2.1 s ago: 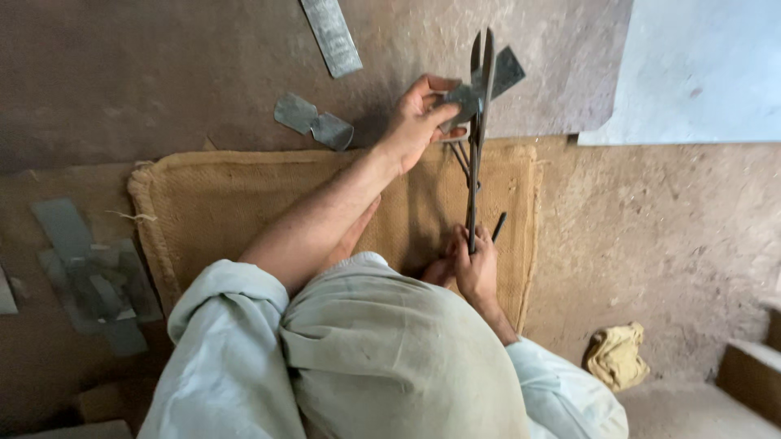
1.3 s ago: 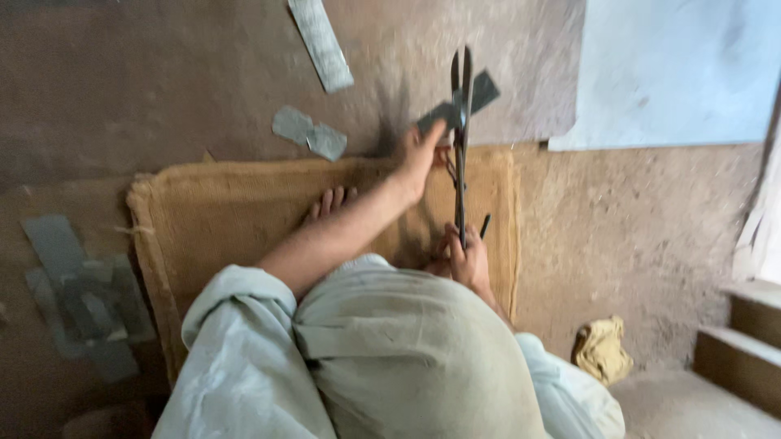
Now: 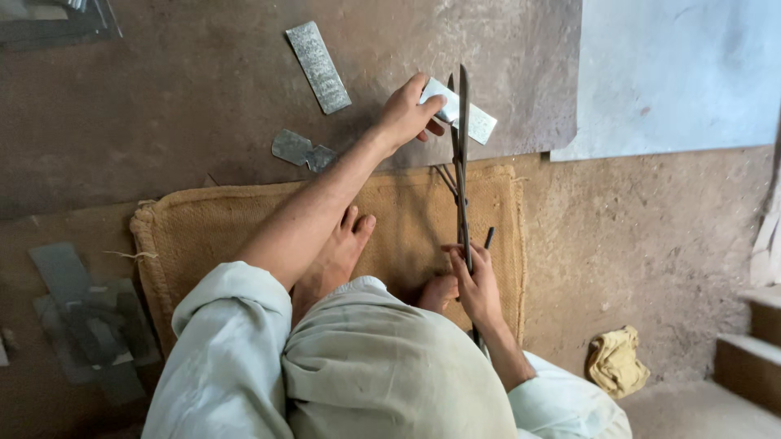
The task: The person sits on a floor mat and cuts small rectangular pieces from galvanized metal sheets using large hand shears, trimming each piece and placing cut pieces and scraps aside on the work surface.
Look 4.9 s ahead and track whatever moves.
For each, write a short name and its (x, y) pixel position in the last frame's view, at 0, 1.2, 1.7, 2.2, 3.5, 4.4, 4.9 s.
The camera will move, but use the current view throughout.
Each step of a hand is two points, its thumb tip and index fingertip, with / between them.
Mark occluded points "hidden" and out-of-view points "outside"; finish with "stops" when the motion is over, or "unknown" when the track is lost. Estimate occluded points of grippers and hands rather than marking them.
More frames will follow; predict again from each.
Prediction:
large iron hand shears: (461, 183) (457, 182) (456, 185) (458, 183) (460, 164) (456, 172) (455, 173)
notched galvanized metal piece: (458, 111) (462, 121) (462, 133) (462, 129) (421, 189) (416, 143) (407, 136)
left hand: (443, 97)/(438, 92) (445, 108)/(447, 96) (444, 118)/(442, 112) (446, 113)/(447, 107) (394, 189)/(427, 152) (393, 144)/(394, 137) (370, 128)/(381, 114)
right hand: (454, 254)/(447, 248) (450, 249)/(441, 251) (449, 254)/(443, 249) (451, 250)/(442, 250) (426, 212)/(429, 174) (427, 249)/(468, 215) (430, 246)/(469, 214)

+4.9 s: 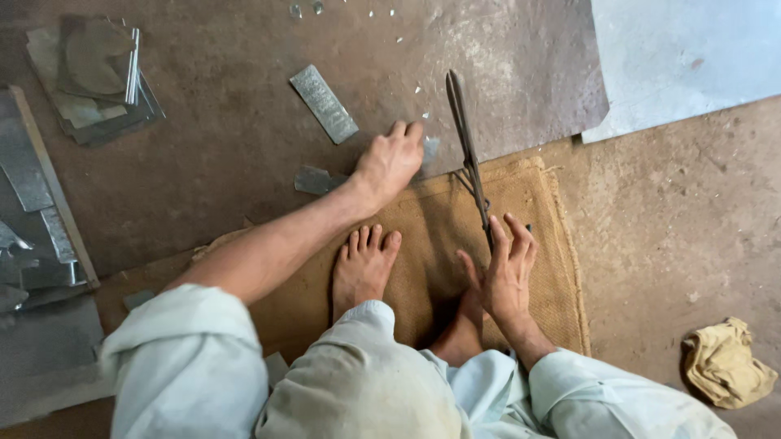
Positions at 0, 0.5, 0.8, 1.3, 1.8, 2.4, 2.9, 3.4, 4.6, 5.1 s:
large iron hand shears: (475, 177) (473, 175) (473, 174) (483, 182) (483, 183) (482, 187) (477, 184) (475, 187) (475, 197) (474, 183)
notched galvanized metal piece: (426, 149) (416, 128) (397, 59) (438, 145) (444, 145) (445, 150) (442, 141) (439, 142) (432, 152) (443, 247)
left hand: (389, 149)/(397, 133) (390, 134)/(396, 117) (398, 92)/(382, 46) (445, 172)/(433, 131) (446, 173)/(440, 137) (444, 168)/(442, 136) (428, 166)/(436, 127) (424, 158)/(441, 125) (413, 167)/(438, 133) (439, 272)/(444, 204)
right hand: (462, 254)/(496, 217) (465, 253)/(497, 218) (484, 265)/(500, 263) (493, 278)/(490, 272) (488, 272)/(489, 268) (491, 271)/(488, 265) (482, 284)/(489, 276) (491, 282)/(499, 289) (486, 285)/(498, 272) (446, 290)/(448, 268)

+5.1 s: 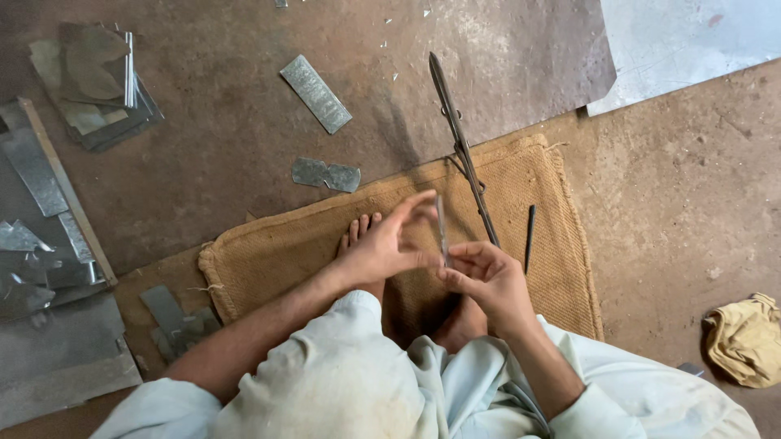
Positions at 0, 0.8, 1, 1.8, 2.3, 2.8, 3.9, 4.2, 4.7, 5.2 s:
notched galvanized metal piece: (442, 232) (430, 138) (432, 136) (437, 134) (437, 133) (438, 133) (334, 172) (321, 185) (308, 188) (308, 188)
rectangular galvanized metal strip: (316, 94) (316, 94) (316, 94) (316, 94) (316, 94) (316, 94) (316, 94) (316, 94) (329, 116) (390, 46)
left hand: (437, 258)/(439, 188) (437, 164)/(432, 117) (440, 165)/(434, 116) (440, 165)/(434, 115) (429, 153)/(437, 113) (416, 132)/(437, 109) (322, 177)/(338, 147) (324, 201)/(318, 158) (316, 105)/(308, 90) (373, 73)/(363, 78)
right hand: (446, 276)/(449, 253) (500, 296)/(516, 310) (495, 286)/(499, 290) (501, 270)/(501, 270) (499, 268)/(501, 270) (496, 271)/(497, 272) (484, 261)/(510, 238) (492, 263)/(501, 259) stops

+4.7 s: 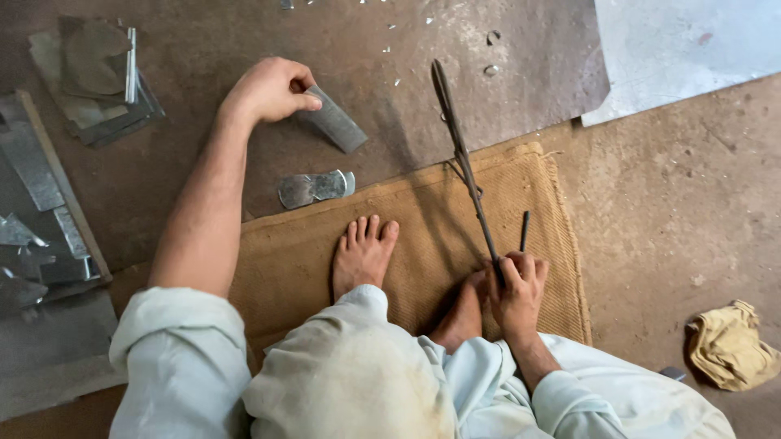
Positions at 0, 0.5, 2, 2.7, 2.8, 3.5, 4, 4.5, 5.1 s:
large iron hand shears: (466, 171) (471, 172) (470, 168) (450, 168) (450, 168) (450, 168) (452, 168) (454, 168) (458, 163)
rectangular galvanized metal strip: (332, 117) (395, 51) outside (403, 208) (404, 209) (423, 201) (450, 83) (461, 104) (457, 100)
left hand: (319, 106)/(311, 91) (376, 76)/(366, 81) outside (409, 211)/(417, 164) (408, 211)/(417, 166) (415, 195)/(433, 170) (440, 104)/(441, 77) (451, 123)/(450, 102) (449, 127)/(447, 100)
right hand: (488, 265)/(496, 263) (486, 267)/(496, 264) (486, 260)/(499, 243) (404, 249)/(408, 206) (409, 252)/(411, 212) (447, 224)/(447, 168) (479, 244)/(495, 235) (482, 241)/(485, 228) (481, 233)/(481, 237)

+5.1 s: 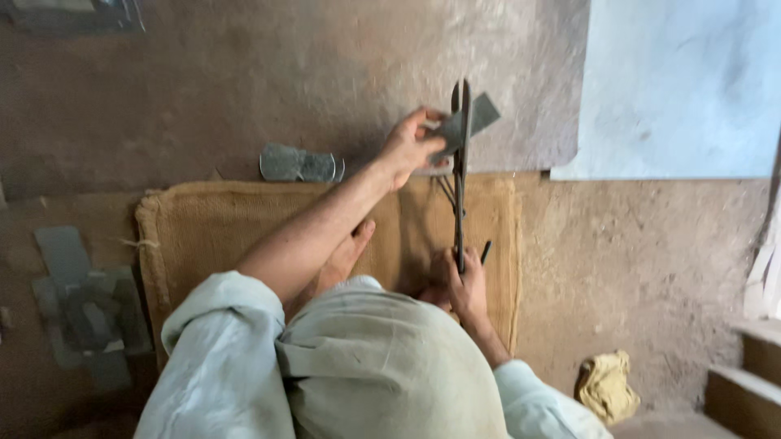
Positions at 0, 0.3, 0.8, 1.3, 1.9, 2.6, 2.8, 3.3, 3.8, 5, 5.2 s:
rectangular galvanized metal strip: (463, 124) (460, 133) (459, 107) (466, 128) (464, 129) (461, 142) (462, 139) (422, 121) (401, 181) (375, 194) (380, 182)
left hand: (444, 146)/(448, 121) (441, 151)/(445, 128) (439, 116)/(426, 103) (447, 121)/(441, 103) (447, 123)/(444, 94) (445, 134)/(438, 131) (447, 130)/(441, 127) (406, 141)/(398, 144) (387, 198)/(384, 191) (368, 196)/(384, 151) (371, 184)/(383, 143)
right hand: (447, 252)/(444, 255) (446, 252)/(443, 260) (455, 262)/(449, 257) (450, 261)/(448, 254) (447, 252)/(441, 251) (441, 261)/(438, 261) (444, 257)/(441, 253) (462, 183)/(467, 170) (404, 174)/(384, 173) (382, 212)/(383, 197) (371, 225)/(382, 190)

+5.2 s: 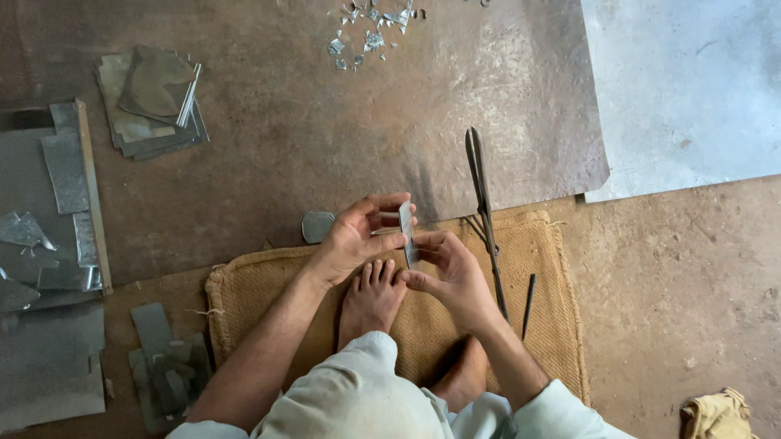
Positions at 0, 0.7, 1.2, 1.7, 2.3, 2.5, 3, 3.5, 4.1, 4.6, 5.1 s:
rectangular galvanized metal strip: (408, 235) (429, 255) (454, 116) (481, 175) (478, 173) (480, 182) (484, 169) (488, 176) stops
left hand: (399, 239)/(405, 201) (423, 261)/(439, 234) (445, 134)/(440, 111) (468, 192)/(465, 174) (467, 192)/(464, 173) (470, 197)/(465, 181) (468, 185)/(472, 179) (471, 170)/(465, 166) (462, 173)/(457, 170) (464, 182)/(457, 172) (467, 176)/(466, 170)
right hand: (405, 277)/(411, 243) (450, 281)/(448, 253) (494, 314)/(505, 306) (495, 307)/(491, 296) (489, 298)/(488, 298) (485, 302)/(487, 301) (498, 300)/(487, 301) (495, 304)/(492, 300) (487, 304)/(488, 301) (486, 305)/(478, 303) (493, 300)/(489, 301)

